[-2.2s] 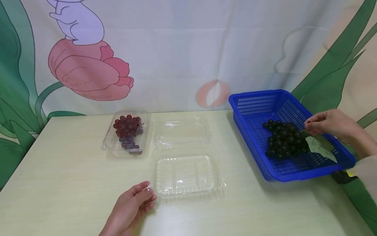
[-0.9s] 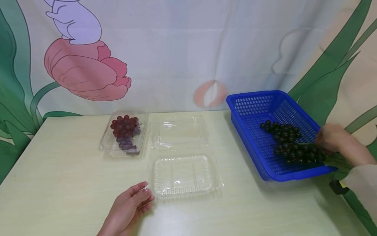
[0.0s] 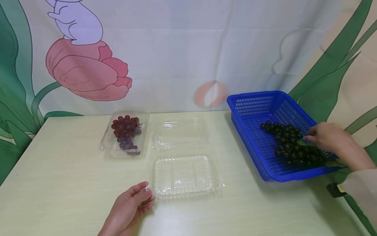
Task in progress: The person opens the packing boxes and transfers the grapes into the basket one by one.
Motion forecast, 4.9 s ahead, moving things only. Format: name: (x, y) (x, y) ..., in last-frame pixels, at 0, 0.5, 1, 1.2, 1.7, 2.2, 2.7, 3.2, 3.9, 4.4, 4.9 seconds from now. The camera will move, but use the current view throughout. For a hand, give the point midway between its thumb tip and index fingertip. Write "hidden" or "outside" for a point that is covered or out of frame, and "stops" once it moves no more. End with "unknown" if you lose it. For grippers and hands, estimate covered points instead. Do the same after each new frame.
empty clear clamshell box: (182, 158) (182, 158) (182, 158) (182, 158) (182, 158) (182, 158) (182, 158) (183, 157) (182, 167) (179, 182) (170, 193)
left hand: (150, 178) (150, 178) (150, 178) (150, 178) (150, 178) (151, 176) (152, 169) (152, 165) (151, 173) (140, 182) (125, 189)
right hand: (289, 137) (278, 135) (260, 143) (253, 148) (245, 156) stops

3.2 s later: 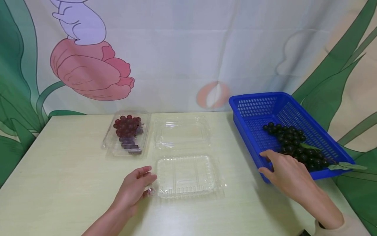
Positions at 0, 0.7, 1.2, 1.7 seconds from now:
empty clear clamshell box: (184, 157) (183, 167) (180, 182) (170, 193)
left hand: (154, 165) (152, 173) (141, 182) (126, 188)

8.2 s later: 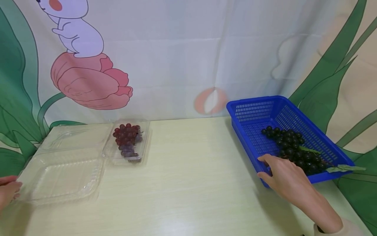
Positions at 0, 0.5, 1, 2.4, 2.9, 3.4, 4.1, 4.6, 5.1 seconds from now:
clear box of red grapes: (128, 140) (128, 140) (128, 140) (128, 140) (128, 140) (128, 140) (127, 141) (131, 141) (139, 142)

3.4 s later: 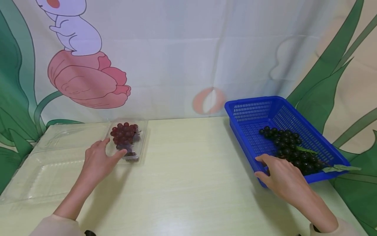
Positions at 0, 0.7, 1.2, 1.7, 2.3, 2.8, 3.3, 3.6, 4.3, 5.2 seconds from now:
clear box of red grapes: (125, 140) (125, 141) (129, 140) (137, 142) (142, 143) (146, 145) (150, 147) (151, 148) hidden (162, 160)
left hand: (121, 141) (122, 143) (130, 143) (136, 144) (136, 144) (134, 146) stops

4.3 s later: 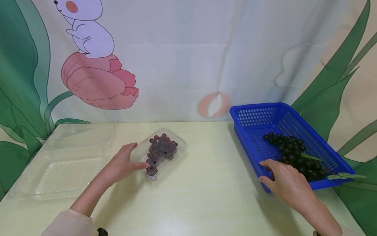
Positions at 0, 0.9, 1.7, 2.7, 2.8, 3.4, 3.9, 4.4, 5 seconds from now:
clear box of red grapes: hidden (167, 161) (172, 170) (181, 180) (182, 181) (185, 187) stops
right hand: (246, 166) (247, 167) (247, 166) (246, 167) (246, 167) (246, 167) (246, 167) (244, 166) (235, 166)

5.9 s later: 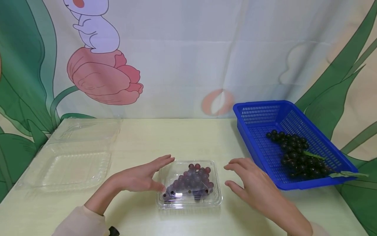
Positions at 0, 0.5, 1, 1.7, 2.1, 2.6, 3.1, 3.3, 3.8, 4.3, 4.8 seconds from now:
left hand: (168, 166) (168, 166) (167, 166) (162, 170) (161, 174) (162, 177) (162, 178) (162, 178) (159, 179) (160, 180) (158, 175)
right hand: (216, 169) (204, 180) (192, 187) (189, 189) (187, 190) (180, 189) (170, 190) (168, 191) stops

